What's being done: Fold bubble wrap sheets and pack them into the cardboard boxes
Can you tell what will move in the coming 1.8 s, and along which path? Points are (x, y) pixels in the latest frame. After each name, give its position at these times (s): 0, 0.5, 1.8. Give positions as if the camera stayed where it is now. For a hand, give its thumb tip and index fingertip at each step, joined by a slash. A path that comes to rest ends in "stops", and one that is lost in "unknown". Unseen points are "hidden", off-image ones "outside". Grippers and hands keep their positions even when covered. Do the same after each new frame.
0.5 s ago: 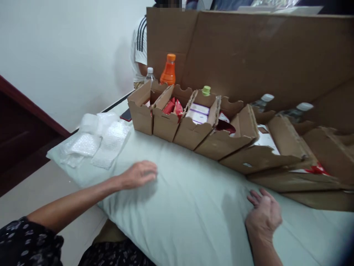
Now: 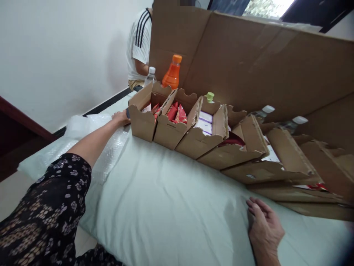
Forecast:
right hand: (252, 202)/(255, 200) (260, 206)/(258, 203) (189, 217)/(187, 196)

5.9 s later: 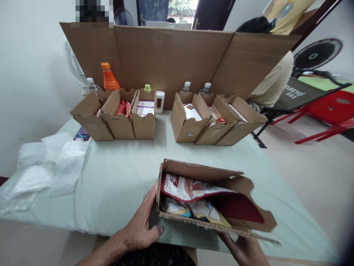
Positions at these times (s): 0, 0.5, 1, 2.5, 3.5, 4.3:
cardboard box with red and white pouches: (210, 203) (161, 146) (162, 147) (167, 153) (175, 137) (168, 137)
wide bubble wrap sheet: (68, 168) (68, 168) (68, 168) (68, 168) (70, 158) (142, 176)
left hand: (159, 220)/(159, 183) (142, 159)/(137, 148) (142, 162)/(137, 154) (142, 171)/(141, 171) (77, 173)/(70, 166) (149, 188)/(147, 193)
right hand: (215, 225)/(215, 226) (186, 158)/(182, 151) unknown

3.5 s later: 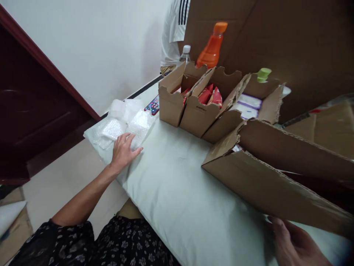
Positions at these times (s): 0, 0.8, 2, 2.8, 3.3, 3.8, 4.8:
wide bubble wrap sheet: (138, 129) (202, 197) (219, 241) (212, 231) (212, 227) (213, 234) (225, 247)
left hand: (139, 146)/(136, 137) (207, 222)/(200, 222) outside (178, 204)/(187, 189) (203, 220)/(210, 199) (189, 231)/(199, 209) (187, 211)/(186, 212)
right hand: (272, 219)/(272, 222) (203, 235)/(202, 211) (264, 250)/(257, 258) outside/(230, 256) (229, 230)/(239, 215) outside/(249, 262) outside

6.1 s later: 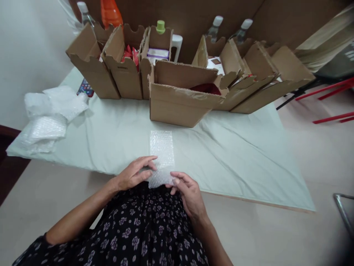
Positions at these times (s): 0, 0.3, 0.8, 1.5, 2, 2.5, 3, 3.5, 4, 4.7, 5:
cardboard box with red and white pouches: (185, 95) (185, 95) (185, 95) (185, 95) (185, 95) (185, 95) (185, 95) (188, 97) (186, 95) (184, 100) (183, 123)
wide bubble wrap sheet: (161, 159) (160, 150) (160, 149) (157, 150) (156, 166) (165, 178) (240, 109) (196, 90) (184, 106) (192, 103) (192, 103)
left hand: (152, 173)/(160, 159) (151, 163)/(154, 150) (154, 167)/(155, 157) (147, 157)/(146, 150) (156, 164)/(158, 160) (163, 176)/(163, 178) (161, 96)/(168, 83) (160, 105)/(168, 104) (159, 106)/(168, 104) (166, 106)/(158, 97) (160, 133)/(155, 130)
right hand: (173, 177)/(170, 173) (168, 169)/(171, 154) (167, 168)/(160, 163) (161, 162)/(157, 157) (163, 162)/(162, 163) (168, 171)/(166, 166) (248, 113)/(249, 110) (211, 86)/(210, 89) (203, 102)/(200, 106) (197, 114)/(198, 111) unknown

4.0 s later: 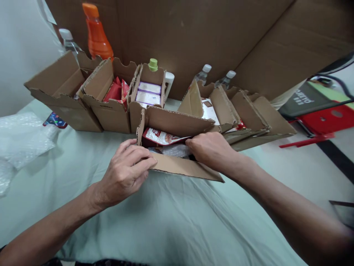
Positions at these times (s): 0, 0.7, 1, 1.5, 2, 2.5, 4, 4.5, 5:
cardboard box with red and white pouches: (178, 144) (178, 142) (179, 175) (200, 213) (173, 203) (171, 180) (204, 163) (193, 114) (190, 113)
wide bubble wrap sheet: (176, 151) (188, 104) stops
left hand: (146, 162)/(158, 163) (155, 156)/(146, 137) (146, 194)/(139, 182) (151, 232)/(143, 192) (148, 234)/(125, 193) (149, 245)/(144, 213) (161, 176)/(158, 154) (165, 133)/(161, 132) (147, 165)/(151, 160)
right hand: (196, 149)/(194, 154) (191, 166)/(190, 155) unknown

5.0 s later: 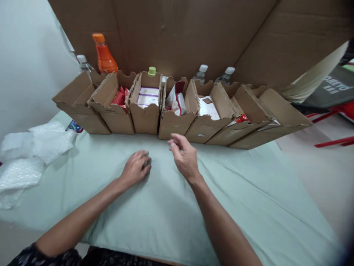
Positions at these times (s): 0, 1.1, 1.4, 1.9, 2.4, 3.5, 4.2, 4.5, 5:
cardboard box with purple and white packs: (147, 103) (186, 187) (174, 153) (171, 142) stops
long bubble wrap sheet: (52, 140) (52, 140) (52, 140) (52, 140) (52, 140) (77, 154) (90, 156) (130, 187) (172, 194)
small bubble wrap sheet: hidden hidden hidden hidden hidden hidden (61, 155) (66, 162) (65, 163)
left hand: (149, 163)/(152, 159) (140, 198)/(140, 176) (143, 169)/(143, 157) (141, 157)/(141, 150) (125, 176)/(130, 165) (108, 193)/(111, 179) (84, 182)/(91, 171) (109, 219)/(111, 208) (125, 203)/(126, 192)
right hand: (172, 142)/(169, 133) (211, 230)/(217, 203) (184, 176)/(188, 171) (181, 168)/(186, 165) (179, 179)/(186, 166) (161, 201)/(159, 195) (96, 167)/(108, 157) (148, 197)/(150, 188) (222, 208)/(229, 197)

